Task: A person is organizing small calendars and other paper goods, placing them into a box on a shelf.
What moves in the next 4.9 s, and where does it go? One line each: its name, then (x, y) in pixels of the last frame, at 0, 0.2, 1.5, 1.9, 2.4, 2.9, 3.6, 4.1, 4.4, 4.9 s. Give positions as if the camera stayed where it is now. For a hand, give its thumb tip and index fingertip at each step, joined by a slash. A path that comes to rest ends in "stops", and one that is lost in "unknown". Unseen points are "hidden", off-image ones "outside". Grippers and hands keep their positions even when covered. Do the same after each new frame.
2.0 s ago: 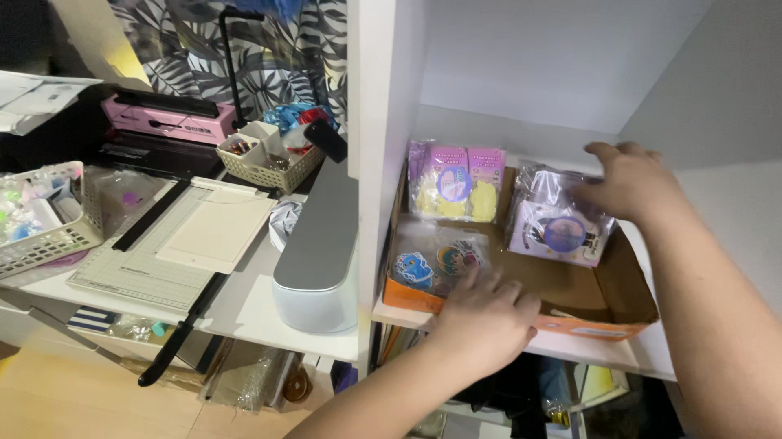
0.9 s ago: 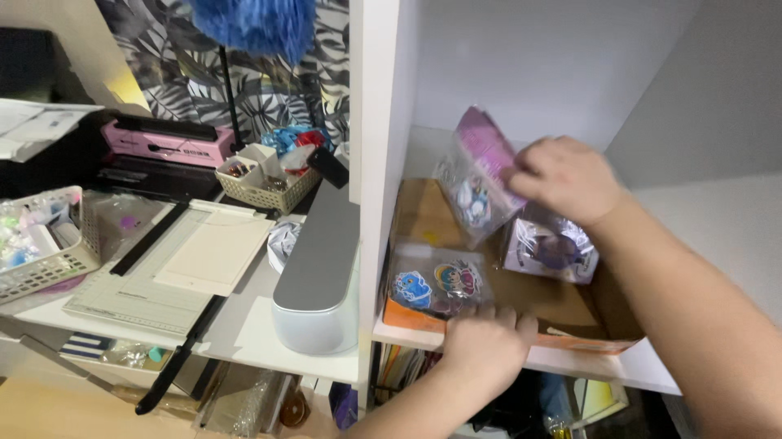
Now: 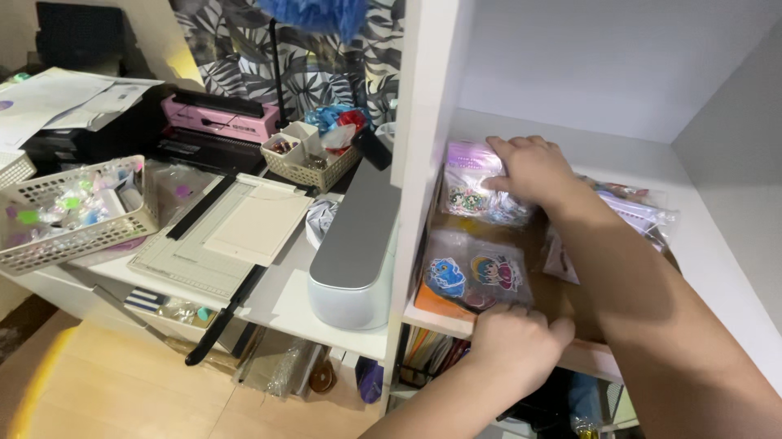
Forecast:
bunch of cartoon girl mini calendars: (122, 199) (122, 199) (122, 199) (122, 199) (122, 199) (122, 199) (122, 199) (145, 198) (110, 192) (16, 245)
left hand: (550, 351)/(555, 334) (551, 355)/(547, 347) (520, 395)/(518, 367) outside outside outside outside/(178, 434) (36, 409)/(48, 402) outside outside/(17, 253)
right hand: (486, 193)/(488, 145) (531, 211)/(523, 162) (553, 315)/(546, 275) (481, 305)/(437, 266) (471, 302)/(446, 253) outside (207, 381)/(215, 358) (139, 199)/(172, 185) (121, 203)/(140, 181) (45, 250)/(65, 240)

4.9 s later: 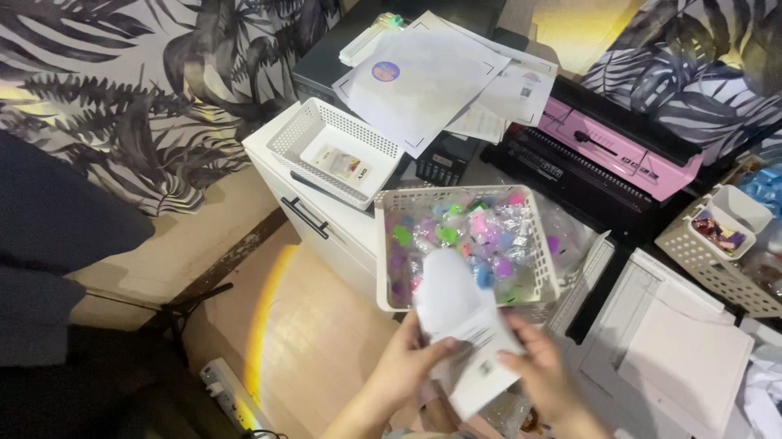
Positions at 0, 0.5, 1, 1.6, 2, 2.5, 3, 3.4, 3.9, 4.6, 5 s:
bunch of cartoon girl mini calendars: (464, 332) (390, 337) (374, 346) (374, 336) (367, 329) (452, 226) (437, 226) (427, 234) (443, 250) (509, 332) outside
white-backed cartoon girl mini calendar: hidden hidden hidden (451, 240) (489, 224) (456, 221) (436, 226) (426, 234) (450, 263) hidden hidden
green September calendar with cartoon girl: hidden hidden hidden hidden hidden (430, 233) (497, 225) (515, 190) (488, 249) (520, 357) outside
left hand: (452, 345)/(439, 319) (356, 336)/(347, 320) (348, 350)/(341, 333) (353, 342)/(320, 321) (336, 339)/(316, 320) (476, 261)/(447, 223) (428, 234)/(420, 220) (405, 222)/(402, 215) (445, 224)/(437, 210) (506, 295)/(517, 294) outside/(614, 433)
right hand: (501, 355)/(496, 327) (488, 264)/(524, 227) (491, 252)/(493, 226) (458, 248)/(452, 243) (520, 213)/(521, 205) (465, 223)/(467, 229) (497, 250)/(507, 245) (516, 211)/(524, 227) (507, 246)/(496, 222) (537, 394)/(566, 326) outside

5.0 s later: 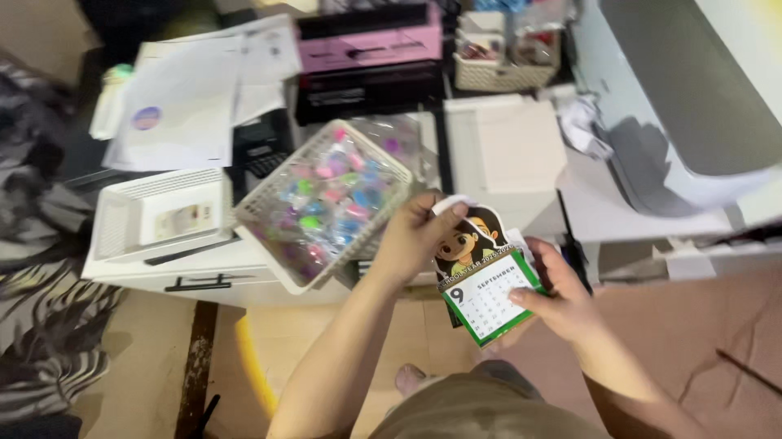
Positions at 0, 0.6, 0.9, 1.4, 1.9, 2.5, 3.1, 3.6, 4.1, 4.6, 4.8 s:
bunch of cartoon girl mini calendars: (481, 268) outside outside outside outside outside outside outside outside outside outside
green September calendar with cartoon girl: (484, 278) outside outside outside outside outside outside outside outside outside outside
left hand: (472, 218)/(454, 233) outside outside outside outside outside outside outside outside outside outside
right hand: (505, 305)/(516, 249) outside outside outside outside outside outside outside outside outside outside

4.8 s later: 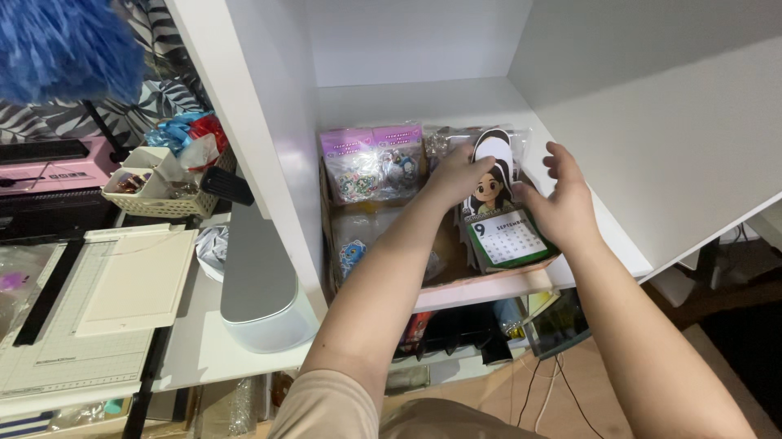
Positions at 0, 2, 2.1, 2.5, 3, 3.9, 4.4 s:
bunch of cartoon girl mini calendars: (492, 201) hidden (520, 197) (487, 171) (494, 176) stops
green September calendar with cartoon girl: (501, 219) (457, 189) (451, 178) (474, 194) (500, 216) (504, 213) (508, 209)
left hand: (503, 163)/(484, 159) (432, 160)/(442, 143) (416, 149)/(421, 154) (455, 162)/(452, 146) (488, 193)/(485, 186) (508, 231)/(449, 196) (488, 258)/(461, 201)

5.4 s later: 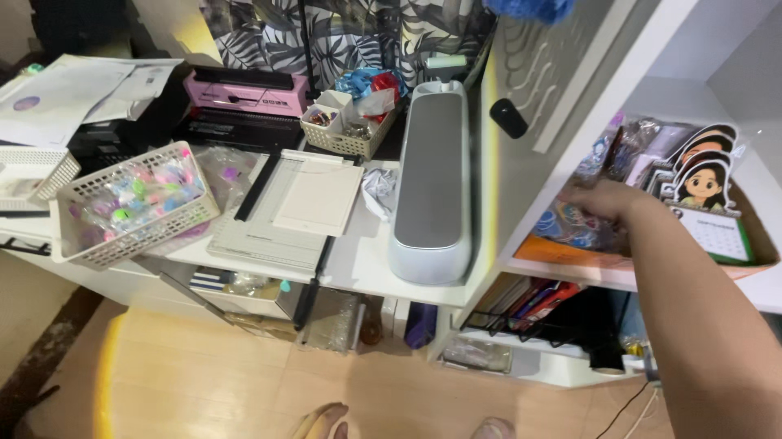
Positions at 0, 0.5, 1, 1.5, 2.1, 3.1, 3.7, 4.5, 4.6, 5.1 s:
clear bags of colorful cartoon stickers: (572, 222) (564, 221) (581, 163) (573, 186) (574, 175) (570, 175) (585, 176) (577, 202) (579, 208) (578, 211)
left hand: (344, 429)/(348, 413) (466, 385)/(475, 378) (568, 305)/(579, 300) (558, 322)/(568, 314) (525, 335)/(529, 329) (571, 230)/(564, 209) (562, 189)/(535, 146) (568, 175)/(543, 163) (564, 201)/(557, 187) (569, 180)/(547, 156)
right hand: (553, 199)/(592, 223) (552, 207)/(551, 196) (571, 164)/(581, 134) (566, 157)/(594, 118) (541, 229)/(540, 194) (574, 206)/(619, 157) (581, 194)/(599, 182) (596, 174)/(592, 179) (608, 172)/(600, 176) (585, 191)/(584, 190)

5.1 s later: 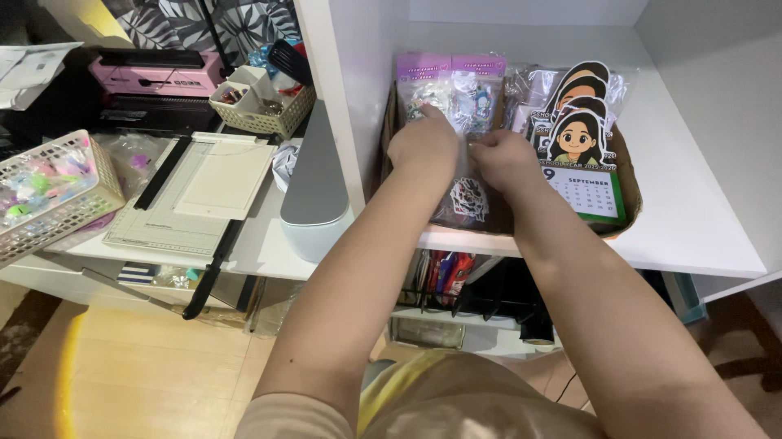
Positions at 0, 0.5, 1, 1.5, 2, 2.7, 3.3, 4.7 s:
clear bags of colorful cartoon stickers: (458, 177) (443, 169) (437, 171) (422, 172) (390, 193) hidden hidden hidden
small cartoon girl cutout: hidden (472, 147) (473, 82) hidden hidden hidden hidden hidden
left hand: (442, 143)/(424, 118) (456, 187)/(439, 184) (438, 200)/(480, 178) (394, 366)/(384, 352) outside/(306, 380) outside (24, 438)/(15, 420) outside
right hand: (470, 154)/(477, 154) (467, 162)/(468, 157) (489, 78)/(482, 68) (432, 211)/(421, 196) outside/(301, 399) outside (89, 299)/(91, 286) (49, 216)/(56, 226)

